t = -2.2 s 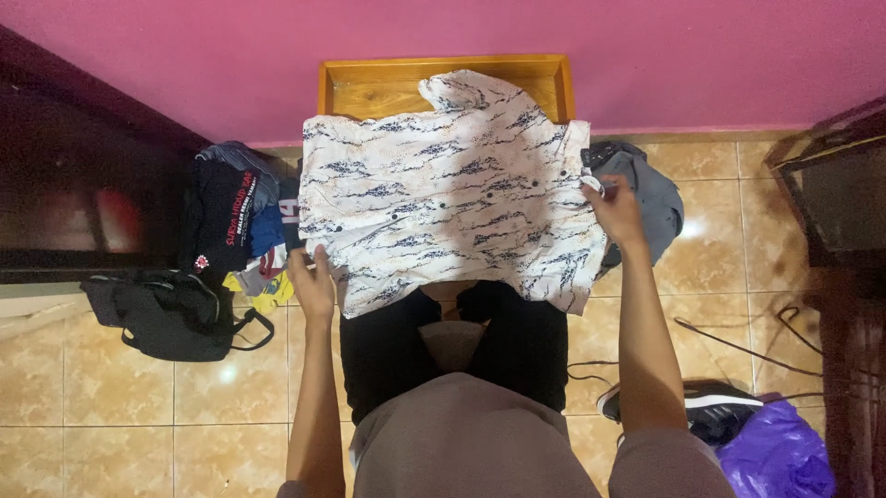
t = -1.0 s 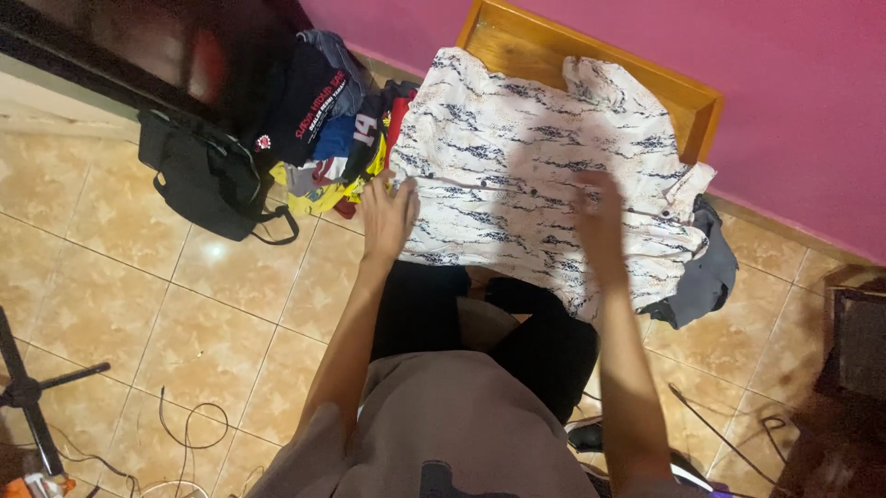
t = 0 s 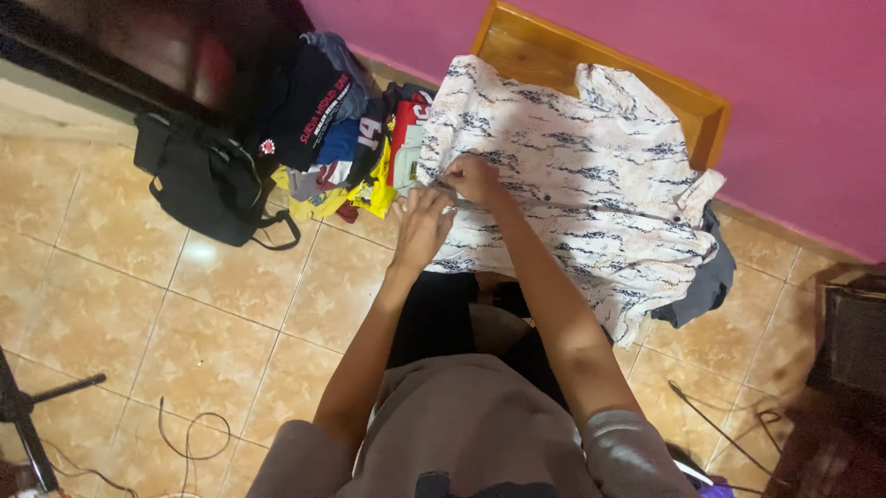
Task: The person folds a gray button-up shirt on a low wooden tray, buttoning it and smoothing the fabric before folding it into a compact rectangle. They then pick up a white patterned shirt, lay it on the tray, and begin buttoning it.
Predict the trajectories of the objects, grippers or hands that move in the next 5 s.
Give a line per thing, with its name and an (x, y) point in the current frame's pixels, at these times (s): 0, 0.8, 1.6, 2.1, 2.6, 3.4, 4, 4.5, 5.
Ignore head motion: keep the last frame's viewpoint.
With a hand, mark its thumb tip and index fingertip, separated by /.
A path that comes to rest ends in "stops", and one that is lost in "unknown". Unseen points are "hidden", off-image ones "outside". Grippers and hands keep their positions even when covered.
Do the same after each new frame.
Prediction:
left hand: (454, 213)/(453, 211) (459, 185)/(461, 181) (459, 184)/(460, 182) (458, 186)/(458, 182) (453, 188)/(456, 184) (493, 211)/(495, 204) (497, 219)/(500, 217) (508, 209)/(509, 210) (512, 204)/(512, 202)
right hand: (444, 178)/(443, 177) (460, 174)/(463, 173) (457, 178)/(460, 177) (458, 180)/(461, 175) (452, 181)/(455, 178) (505, 203)/(503, 204) (494, 198)/(499, 198) (506, 199)/(503, 199) (501, 195)/(509, 186)

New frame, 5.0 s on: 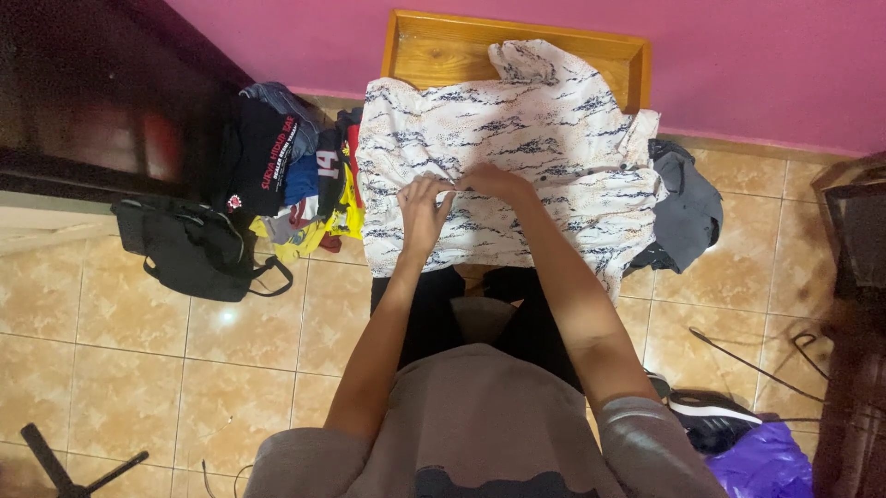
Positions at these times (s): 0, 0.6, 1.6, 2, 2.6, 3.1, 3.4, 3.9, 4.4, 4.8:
left hand: (455, 195)/(454, 194) (452, 190)/(452, 190) (488, 204)/(489, 187) (494, 207)/(492, 207) (503, 194)/(502, 192) (507, 191)/(504, 186) (505, 190)/(501, 186) (500, 190)/(499, 187) (492, 196)/(492, 190) (495, 201)/(494, 197)
right hand: (446, 190)/(458, 179) (452, 190)/(457, 183) (505, 187)/(505, 187) (494, 190)/(494, 187) (498, 186)/(502, 185) (500, 180)/(505, 181) (495, 179)/(503, 181) (504, 179)/(505, 179) (548, 197)/(546, 192) (552, 202)/(554, 200)

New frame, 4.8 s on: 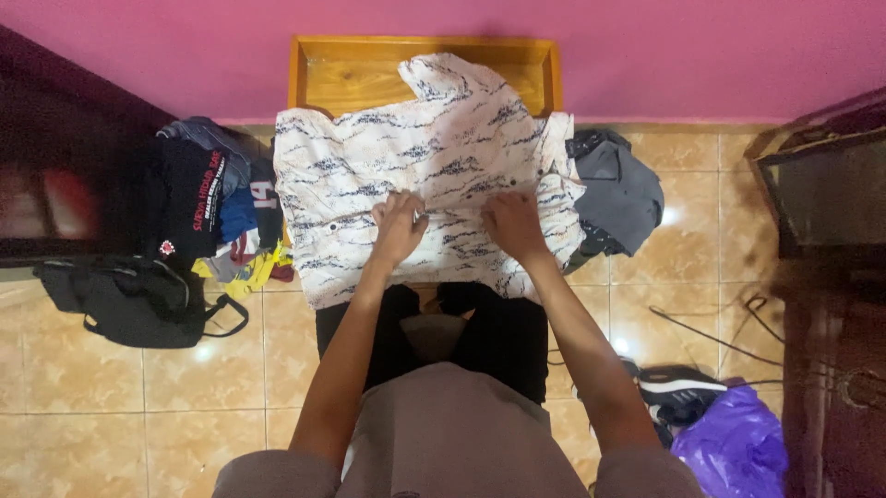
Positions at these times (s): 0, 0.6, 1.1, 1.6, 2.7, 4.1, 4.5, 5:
left hand: (426, 218)/(424, 214) (426, 224)/(425, 221) (430, 224)/(425, 215) (424, 215)/(425, 210) (471, 199)/(470, 198) (467, 193)/(466, 188) stops
right hand: (481, 212)/(484, 209) (473, 192)/(472, 194) (469, 195)/(469, 195) (470, 192)/(471, 192) (463, 188)/(470, 188) (458, 185)/(466, 183) (468, 190)/(470, 185) (473, 197)/(472, 193)

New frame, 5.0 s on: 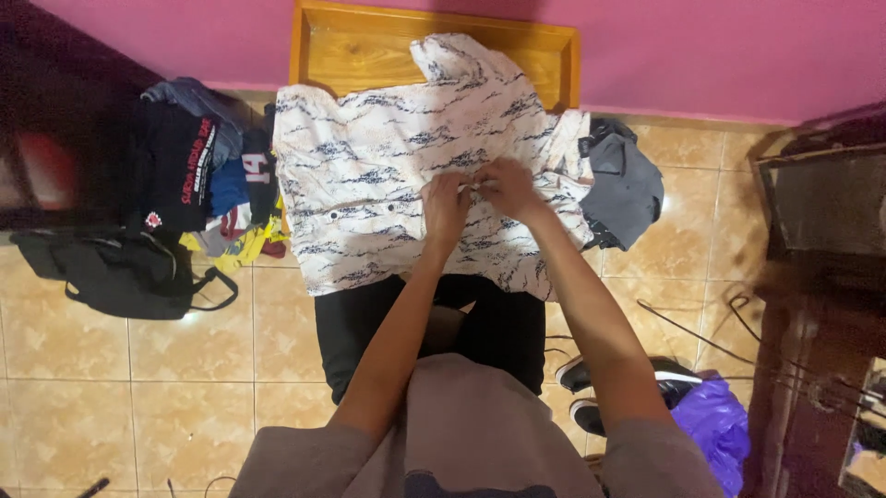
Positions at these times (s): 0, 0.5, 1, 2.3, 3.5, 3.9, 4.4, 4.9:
left hand: (466, 186)/(471, 183) (474, 188)/(475, 179) (476, 194)/(473, 183) (515, 187)/(510, 184) (515, 181)/(511, 177) (514, 178)/(510, 176) (510, 181)/(509, 178) (506, 176)/(510, 173)
right hand: (477, 187)/(475, 183) (475, 180)/(476, 177) (477, 179)/(475, 184) (522, 168)/(523, 168) (510, 170)/(524, 172) (504, 166)/(524, 166) (503, 176)/(517, 167) (508, 172)/(511, 169)

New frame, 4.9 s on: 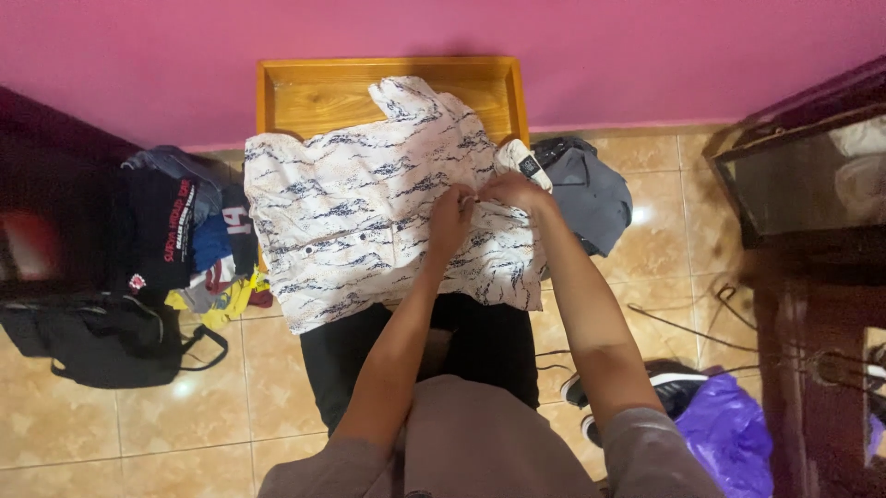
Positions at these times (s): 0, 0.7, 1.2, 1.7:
left hand: (470, 197)/(474, 194) (479, 208)/(476, 199) (504, 209)/(506, 201) (500, 199)/(504, 196)
right hand: (473, 194)/(476, 192) (519, 201)/(516, 187) (509, 186)/(512, 194) (511, 177)/(521, 172)

